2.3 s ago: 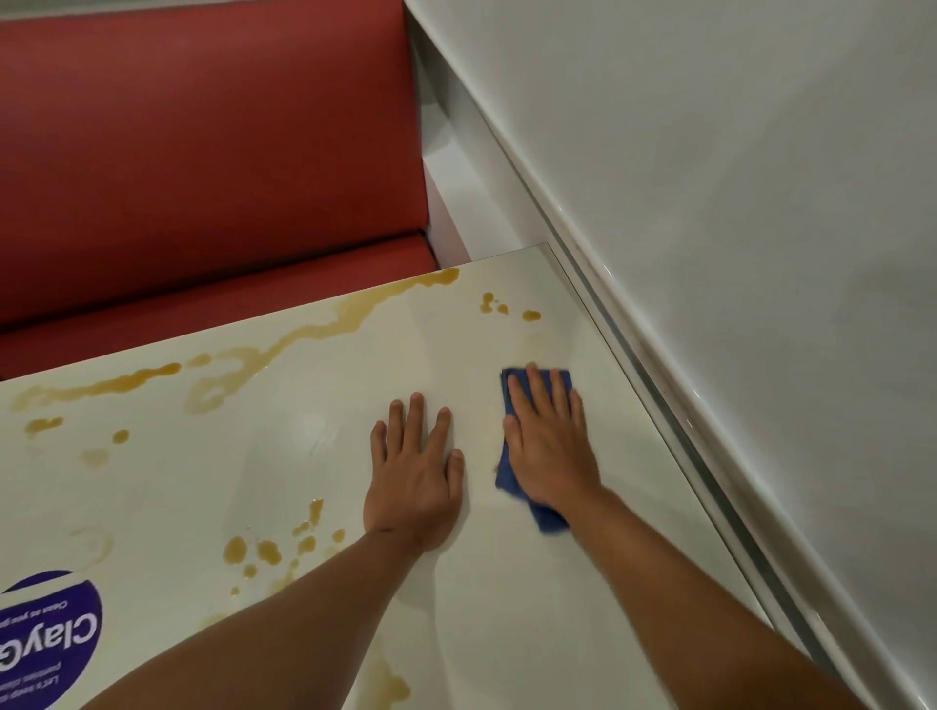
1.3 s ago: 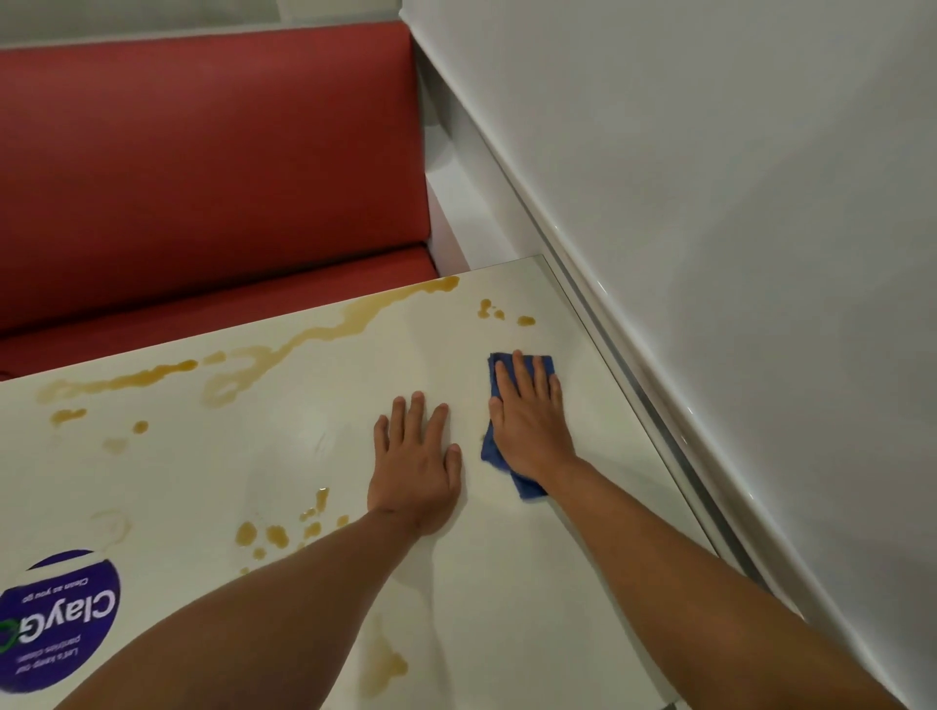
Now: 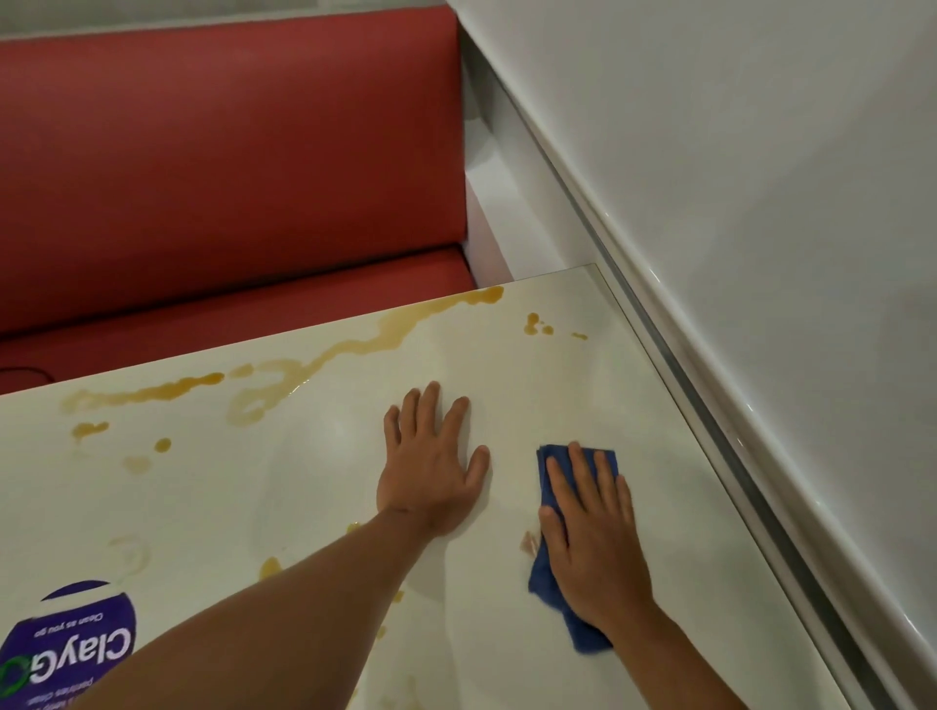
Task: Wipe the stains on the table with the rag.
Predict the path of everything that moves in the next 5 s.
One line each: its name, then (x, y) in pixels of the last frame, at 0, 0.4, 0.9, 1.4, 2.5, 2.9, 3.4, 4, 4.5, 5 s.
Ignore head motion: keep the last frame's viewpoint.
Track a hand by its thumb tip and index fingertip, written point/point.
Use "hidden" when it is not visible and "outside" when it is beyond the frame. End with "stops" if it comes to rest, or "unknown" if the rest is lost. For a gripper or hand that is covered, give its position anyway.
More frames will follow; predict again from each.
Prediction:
blue cleaning rag: (577, 542) (567, 373) (604, 415) (566, 469) (553, 501) (581, 615) (528, 485) (529, 356) (542, 326) (574, 385)
left hand: (481, 441)/(461, 394) (482, 441)/(461, 394) (481, 441)/(462, 394) (481, 441)/(461, 393) (466, 438)/(459, 395) (415, 454)/(418, 406) (365, 445)/(367, 406) stops
right hand: (552, 508)/(557, 461) (549, 344)/(558, 317) (584, 381)/(586, 351) (544, 442)/(540, 401) (535, 474)/(530, 432) (563, 571)/(569, 520) (507, 450)/(516, 414) (508, 330)/(513, 305) (522, 297)/(528, 274) (550, 355)/(548, 324)

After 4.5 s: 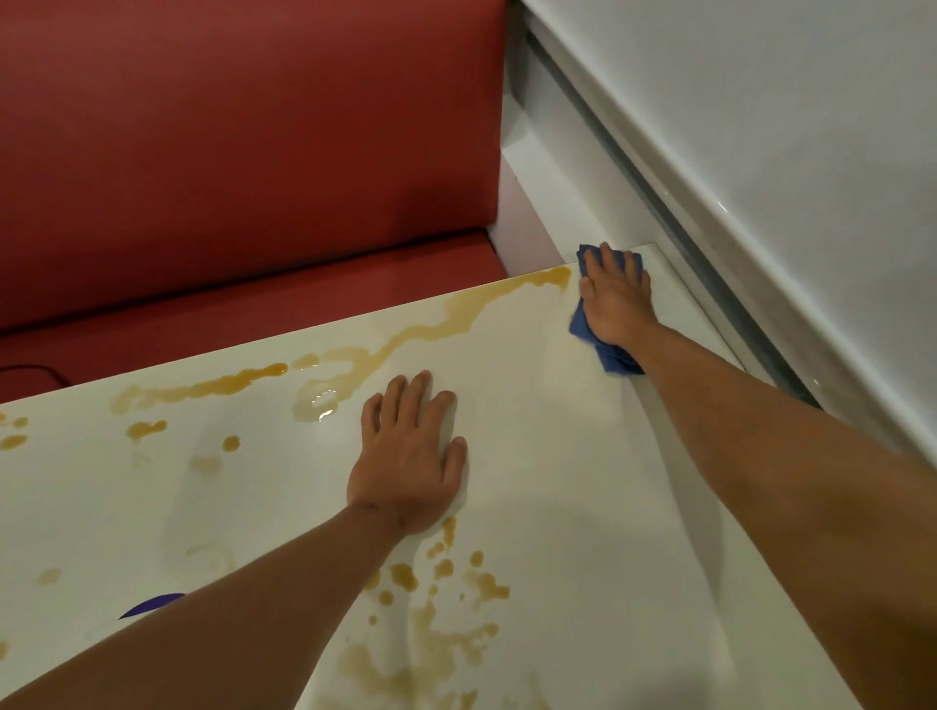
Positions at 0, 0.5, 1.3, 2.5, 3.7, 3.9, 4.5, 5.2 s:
blue cleaning rag: (609, 307) (652, 367) (647, 356) (576, 404) (571, 328) (565, 391) (530, 314) (552, 314)
right hand: (590, 277)/(591, 253) (627, 336)/(619, 305) (617, 325)/(610, 297) (547, 387)/(541, 346) (544, 298)/(554, 271) (536, 367)/(534, 329) (503, 285)/(506, 260) (522, 286)/(519, 260)

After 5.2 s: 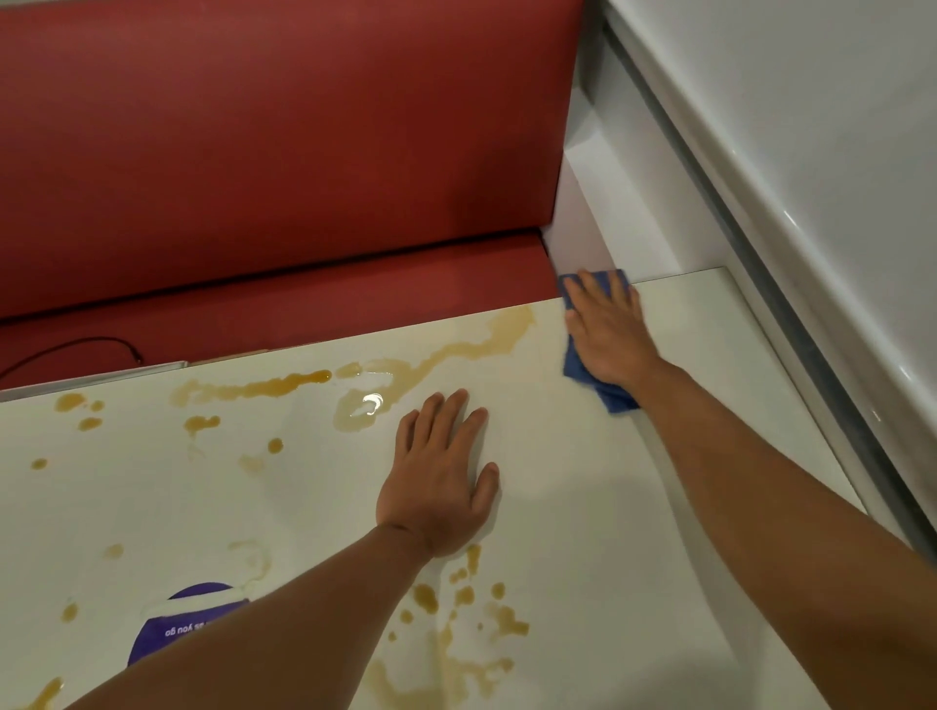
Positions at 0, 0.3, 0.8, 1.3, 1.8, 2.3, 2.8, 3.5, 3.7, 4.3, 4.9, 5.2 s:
blue cleaning rag: (602, 340) (587, 429) (556, 357) (605, 361) (628, 492) (579, 454) (539, 397) (550, 431) (581, 463) (567, 448) (587, 589) (660, 581)
right hand: (573, 309)/(572, 279) (558, 416)/(546, 371) (521, 335)/(517, 297) (572, 339)/(568, 308) (593, 479)/(569, 436) (551, 439)/(542, 394) (513, 386)/(500, 349) (523, 419)/(507, 377) (550, 445)/(535, 404) (538, 436)/(521, 394) (561, 561)/(559, 506) (636, 545)/(631, 495)

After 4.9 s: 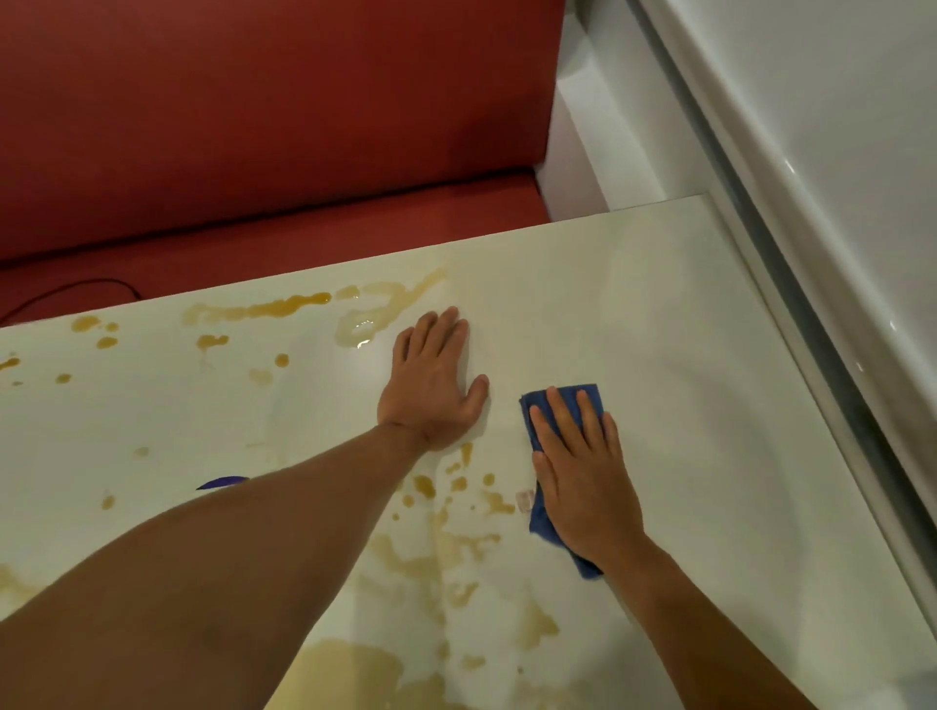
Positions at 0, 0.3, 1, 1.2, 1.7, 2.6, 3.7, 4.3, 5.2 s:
blue cleaning rag: (567, 476) (631, 469) (725, 586) (684, 637) (643, 690) outside (687, 593) (652, 608) (564, 687)
left hand: (483, 376)/(460, 320) (482, 376)/(462, 324) (480, 379)/(459, 328) (487, 384)/(462, 335) (497, 664)/(499, 561) outside/(491, 615) outside/(487, 620) outside/(472, 607) (434, 650)/(414, 551)
right hand: (544, 453)/(544, 410) (611, 438)/(609, 400) (715, 547)/(723, 505) (675, 597)/(693, 555) (623, 647)/(649, 593) (627, 689)/(673, 611) (645, 569)/(691, 537) (613, 589)/(653, 548) (520, 691)/(538, 621)

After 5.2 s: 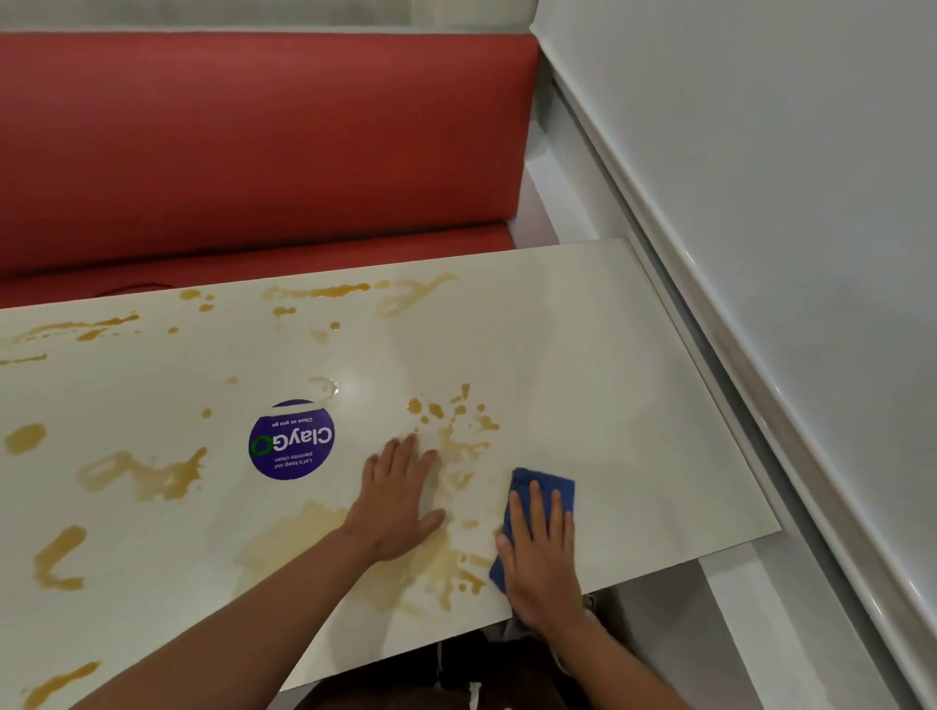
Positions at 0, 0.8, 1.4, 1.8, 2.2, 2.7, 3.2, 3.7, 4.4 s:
blue cleaning rag: (533, 537) (537, 476) (515, 477) (508, 502) (494, 429) (505, 457) (495, 501) (483, 462) (475, 482)
left hand: (445, 506)/(431, 445) (432, 498)/(420, 445) (431, 497)/(421, 445) (433, 498)/(421, 444) (425, 492)/(421, 443) (387, 469)/(395, 432) (386, 468)/(394, 429) (387, 470)/(394, 427) (366, 476)/(368, 431)
right hand: (504, 535)/(514, 503) (510, 467)/(520, 430) (489, 470)/(499, 432) (478, 500)/(486, 459) (467, 418)/(468, 390) (483, 448)/(487, 417) (472, 509)/(474, 469) (455, 468)/(461, 432) (444, 501)/(454, 460)

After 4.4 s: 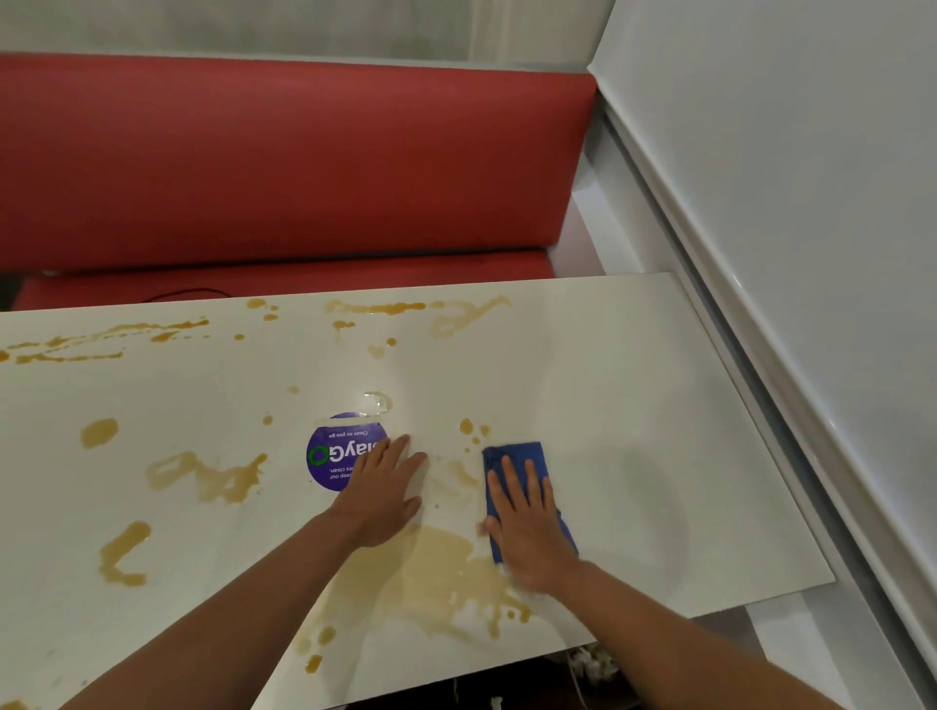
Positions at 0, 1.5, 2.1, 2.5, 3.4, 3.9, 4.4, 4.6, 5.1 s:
blue cleaning rag: (524, 508) (506, 489) (521, 496) (492, 488) (548, 526) (515, 522) (548, 461) (530, 535) (589, 574)
right hand: (494, 524)/(502, 484) (475, 503)/(479, 459) (489, 500)/(501, 463) (467, 497)/(456, 466) (532, 534)/(515, 498) (487, 543)/(469, 508) (525, 461)/(528, 440) (504, 551)/(499, 510) (564, 565)/(578, 545)

